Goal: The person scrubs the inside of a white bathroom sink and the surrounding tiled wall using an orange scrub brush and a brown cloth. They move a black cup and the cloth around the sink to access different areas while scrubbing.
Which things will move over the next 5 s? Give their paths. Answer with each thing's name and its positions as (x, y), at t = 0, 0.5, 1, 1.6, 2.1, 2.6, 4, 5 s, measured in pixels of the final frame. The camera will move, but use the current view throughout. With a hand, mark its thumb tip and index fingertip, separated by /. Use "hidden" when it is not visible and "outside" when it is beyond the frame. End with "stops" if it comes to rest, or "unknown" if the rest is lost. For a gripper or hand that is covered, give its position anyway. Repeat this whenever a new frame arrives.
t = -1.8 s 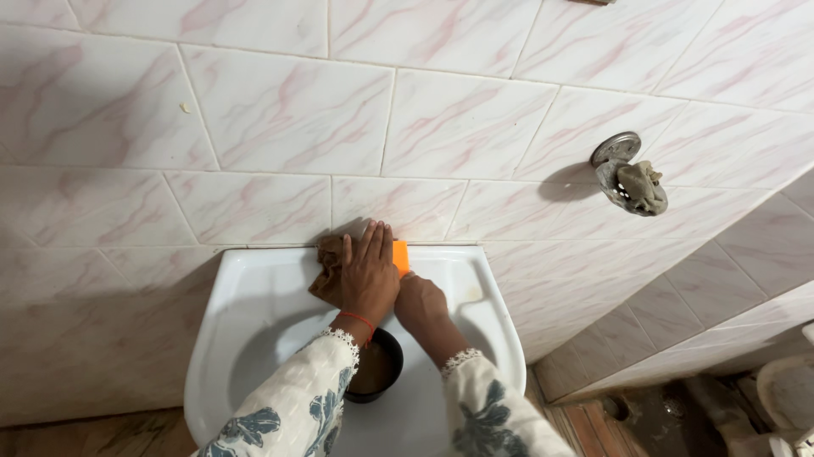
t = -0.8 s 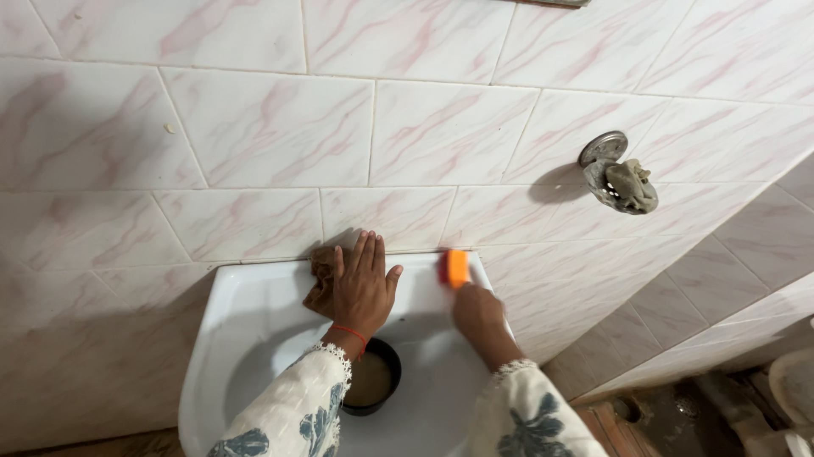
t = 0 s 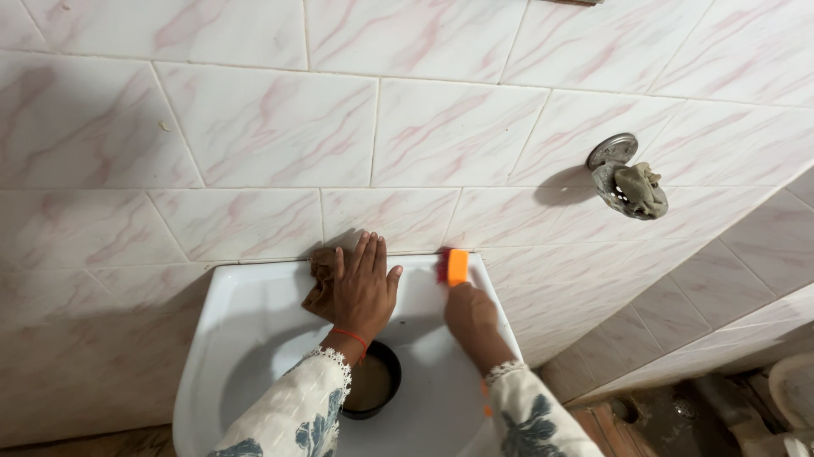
orange scrub brush: (457, 277) (432, 281) (408, 287) (468, 283) (472, 282) (394, 285) (396, 279) (428, 290)
left hand: (400, 267)/(380, 239) (400, 270)/(380, 242) (400, 268)/(381, 240) (402, 268)/(382, 241) (401, 268)/(383, 240) (395, 270)/(378, 242) (392, 267)/(377, 239) (440, 334)/(424, 287)
right hand: (455, 296)/(461, 298) (435, 305)/(439, 307) (421, 309)/(423, 313) (469, 306)/(471, 307) (476, 305)/(477, 308) (398, 312)/(404, 306) (401, 305)/(406, 301) (437, 272)/(417, 282)

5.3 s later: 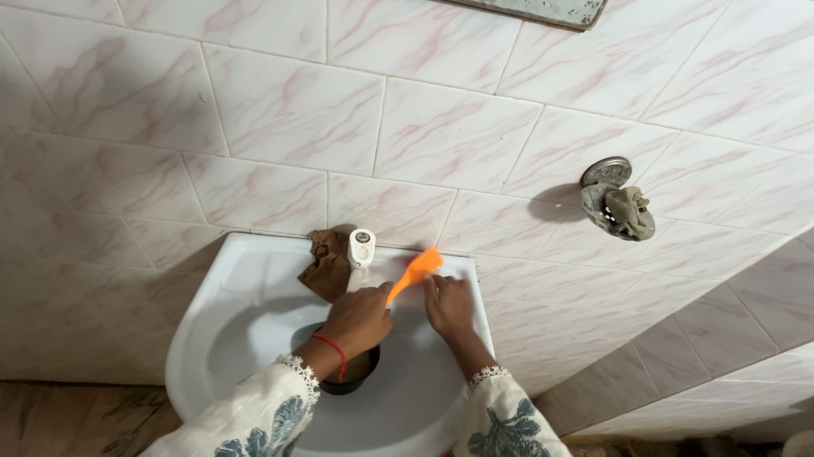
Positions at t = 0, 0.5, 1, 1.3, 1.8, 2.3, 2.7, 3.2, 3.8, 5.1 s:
orange scrub brush: (401, 284) (384, 272) (403, 275) (424, 284) (437, 278) (430, 281) (425, 302) (424, 303) (430, 300) (428, 285)
left hand: (381, 313)/(386, 286) (364, 294)/(370, 277) (382, 292)/(386, 278) (403, 299)/(408, 285) (411, 296)/(418, 285) (408, 291)/(415, 283) (399, 313)/(406, 303) (402, 306)/(407, 302) (404, 300)/(410, 299) (409, 295)/(409, 292)
right hand: (424, 280)/(429, 274) (437, 299)/(450, 280) (464, 287)/(472, 275) (468, 284)/(469, 272) (466, 283)/(464, 272) (466, 280)/(468, 270) (445, 288)/(469, 265) (457, 282)/(476, 264) (455, 284)/(473, 265) (459, 280)/(480, 260)

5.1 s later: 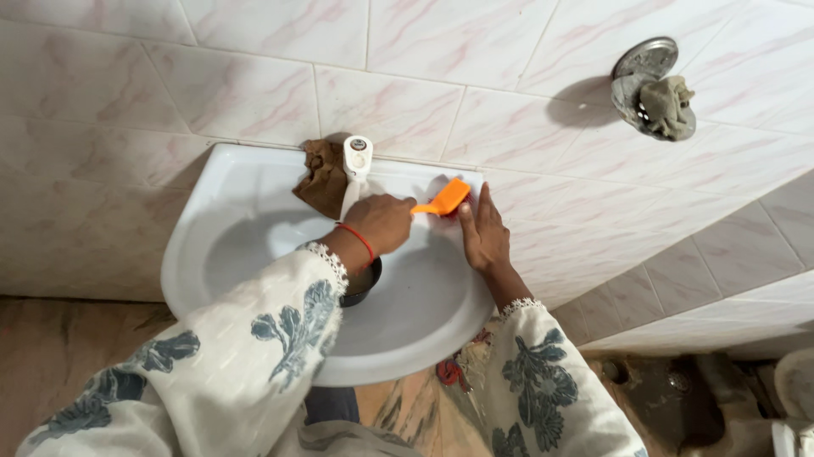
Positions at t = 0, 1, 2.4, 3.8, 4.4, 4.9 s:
orange scrub brush: (429, 208) (448, 243) (455, 211) (429, 252) (439, 234) (451, 215)
left hand: (408, 219)/(409, 216) (428, 251)/(431, 248) (430, 221)/(438, 216) (405, 246)/(405, 248) (415, 239)/(425, 237) (437, 240)/(429, 231)
right hand: (464, 205)/(489, 185) (565, 177)/(554, 174) (532, 186)/(511, 188) (488, 191)/(475, 197) (499, 183)/(480, 193) (501, 226)/(482, 239)

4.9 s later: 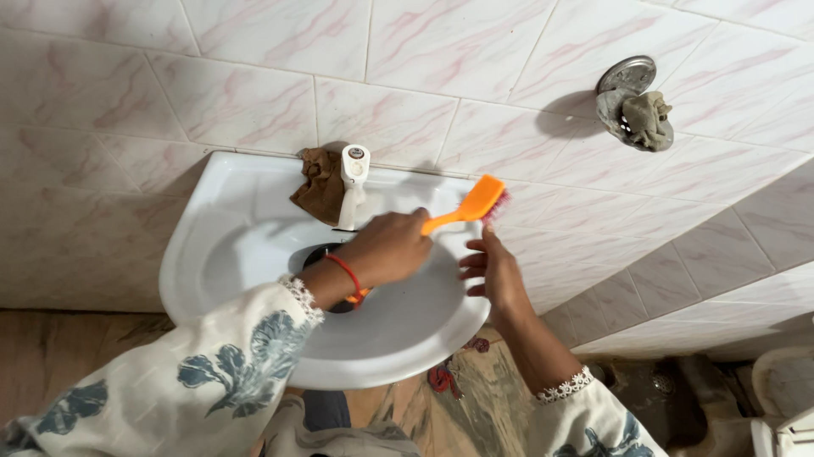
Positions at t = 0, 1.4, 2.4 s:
orange scrub brush: (443, 221) (410, 327) (469, 303)
left hand: (428, 245)/(421, 237) (246, 269)/(267, 212) (252, 270)/(269, 215)
right hand: (491, 231)/(473, 244) (413, 325)/(433, 327) (465, 308)/(482, 305)

